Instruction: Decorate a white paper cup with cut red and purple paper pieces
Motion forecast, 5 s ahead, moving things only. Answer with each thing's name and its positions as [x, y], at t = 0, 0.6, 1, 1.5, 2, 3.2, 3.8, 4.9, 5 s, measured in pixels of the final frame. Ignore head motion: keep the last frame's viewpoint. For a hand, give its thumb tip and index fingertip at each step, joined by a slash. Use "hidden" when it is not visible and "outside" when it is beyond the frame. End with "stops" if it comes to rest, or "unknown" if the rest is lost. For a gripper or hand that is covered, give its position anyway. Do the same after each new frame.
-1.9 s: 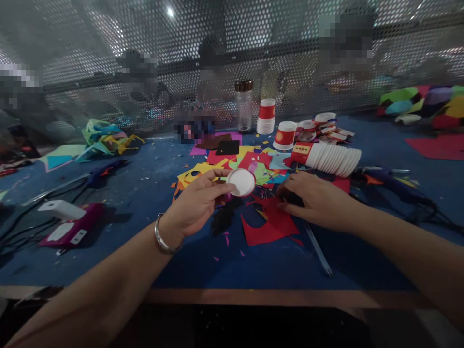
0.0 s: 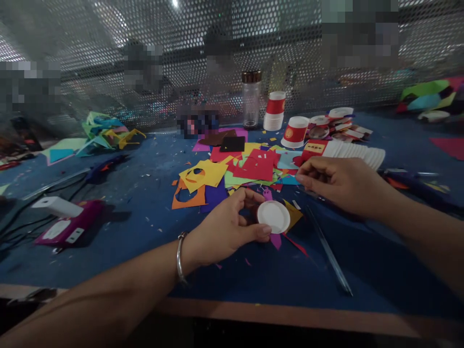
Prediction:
white paper cup base with red and purple decoration: [273, 217] [271, 197] [287, 191] [307, 164] [309, 163] [301, 169] [290, 176] [256, 190] [267, 212]
red paper with round cutout: [257, 165] [257, 165] [257, 165] [258, 167] [264, 164] [222, 167] stops
left hand: [276, 230]/[265, 206] [268, 202]/[262, 181] [293, 200]/[280, 177] [242, 161]/[244, 160] [257, 168]/[247, 169] [225, 183]/[222, 163] [306, 189]/[295, 170] [265, 192]/[262, 178] [271, 209]/[270, 191]
right hand: [295, 178]/[301, 184] [290, 187]/[292, 191] [290, 197]/[278, 184] [309, 162]/[303, 161] [310, 164]/[310, 160] [302, 170]/[300, 168] [293, 185]/[291, 173] [302, 174]/[302, 177] [300, 176]/[301, 179]

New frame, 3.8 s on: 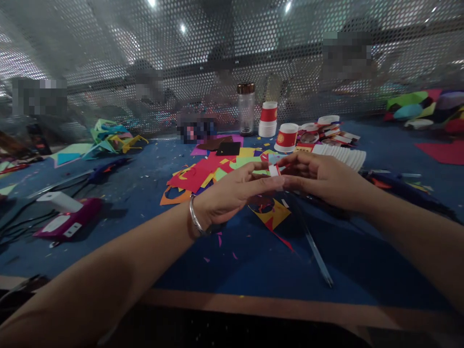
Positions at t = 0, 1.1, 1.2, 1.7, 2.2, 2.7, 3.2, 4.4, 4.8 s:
white paper cup base with red and purple decoration: [275, 173] [243, 188] [254, 209] stops
red paper with round cutout: [210, 166] [210, 166] [210, 166] [210, 166] [210, 166] [210, 166] [210, 166] [210, 165] [202, 155]
red paper sheet: [188, 179] [188, 179] [188, 179] [183, 179] [179, 178] [176, 178] [193, 181] [195, 187] [195, 187]
left hand: [287, 183]/[281, 168] [252, 188]/[252, 177] [258, 205]/[260, 190] [219, 189]/[220, 189] [221, 184]/[224, 181] [228, 175]/[228, 175] [193, 177]/[187, 172] [202, 171]/[197, 172] [199, 158]/[196, 156]
right hand: [275, 180]/[277, 171] [287, 171]/[288, 176] [285, 174]/[288, 178] [281, 176]/[286, 180] [284, 178]/[288, 182] [284, 177]/[287, 180] [284, 179]/[289, 181] stops

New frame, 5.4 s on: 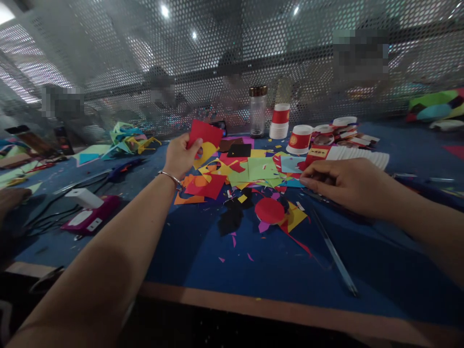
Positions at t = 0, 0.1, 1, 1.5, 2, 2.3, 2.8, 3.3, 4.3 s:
red paper with round cutout: [206, 133] [192, 123] [273, 194] [279, 180] [264, 156] [279, 158] [273, 153] [266, 155] [279, 168]
yellow paper with round holes: [205, 153] [195, 144] [193, 177] stops
small red-handled scissors: hidden hidden hidden hidden [334, 203] [320, 196] [311, 174] [306, 176] [301, 173]
left hand: [199, 141]/[200, 147] [187, 131]/[192, 139] [271, 196]/[260, 196] [281, 192]/[272, 179] [265, 183]/[255, 176] [261, 167]/[255, 166] [260, 168]/[252, 158] [252, 158]/[247, 158] [275, 174]/[272, 172]
right hand: [301, 182]/[302, 186] [300, 182]/[303, 186] [286, 181]/[292, 189] [290, 171]/[312, 187] [307, 174]/[325, 186] [326, 204]/[343, 210] [309, 181]/[322, 189] [302, 182]/[310, 183] [288, 177]/[308, 192]

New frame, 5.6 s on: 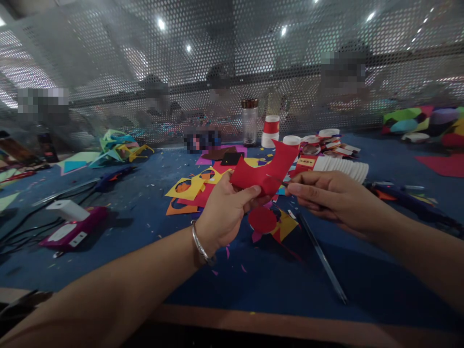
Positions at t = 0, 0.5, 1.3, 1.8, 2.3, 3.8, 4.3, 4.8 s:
red paper with round cutout: [270, 175] [272, 179] [276, 184] [278, 187] [279, 188] [287, 197] [296, 197] [310, 173]
left hand: [270, 185]/[261, 170] [270, 187]/[257, 173] [278, 191]/[257, 176] [278, 196]/[261, 180] [279, 201]/[263, 185] [274, 190]/[273, 195] [277, 193]/[273, 197] [260, 179]/[257, 182]
right hand: [283, 185]/[293, 200] [279, 192]/[299, 201] [277, 194]/[307, 202] [277, 195]/[310, 203] [278, 196]/[309, 204] [274, 200]/[307, 207] [275, 199]/[303, 211] [282, 183]/[313, 201]

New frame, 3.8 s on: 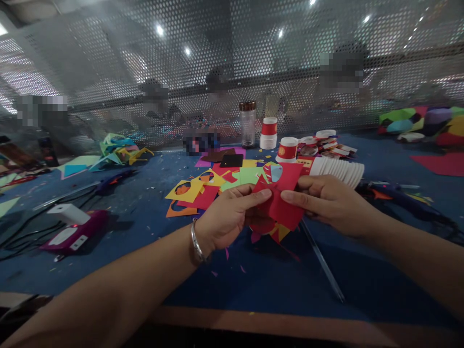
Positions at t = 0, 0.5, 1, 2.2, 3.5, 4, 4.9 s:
red paper with round cutout: [284, 198] [293, 198] [306, 174] [286, 201] hidden hidden hidden
small red-handled scissors: hidden hidden hidden [316, 203] [292, 196] [292, 201] hidden
small red paper piece: hidden hidden [262, 193] [239, 185] [206, 161] [246, 182] [269, 194]
left hand: [271, 192]/[270, 196] [274, 194]/[270, 198] [257, 180]/[255, 184] [252, 182]/[236, 166] [215, 167]/[208, 172] [259, 174]/[253, 174] [287, 205]/[279, 206]
right hand: [270, 201]/[302, 207] [272, 200]/[299, 212] [278, 185]/[309, 202] [306, 214]/[331, 214] [279, 195]/[281, 195] [276, 201]/[270, 191] [281, 197]/[284, 205]

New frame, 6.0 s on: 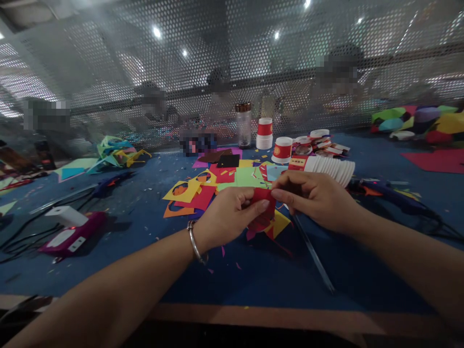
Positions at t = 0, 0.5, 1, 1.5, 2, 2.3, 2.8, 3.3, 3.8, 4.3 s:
small red paper piece: [263, 200] [265, 201] [262, 190] [265, 192] [258, 192] [258, 194] [265, 198] [262, 197] [265, 200] [263, 204]
left hand: [271, 204]/[272, 217] [286, 215]/[266, 220] [272, 198]/[266, 206] [276, 206]/[255, 217] [265, 187]/[259, 196] [262, 187]/[259, 196] [268, 188]/[276, 203] [272, 203]/[275, 203] [268, 205]/[270, 213] [280, 214]/[268, 220]
right hand: [269, 193]/[274, 199] [267, 195]/[280, 203] [265, 205]/[281, 208] [267, 204]/[293, 207] [269, 199]/[283, 209] [272, 204]/[267, 200] [275, 198]/[275, 204] [271, 198]/[279, 205] [271, 200]/[277, 205] [271, 203]/[278, 210]

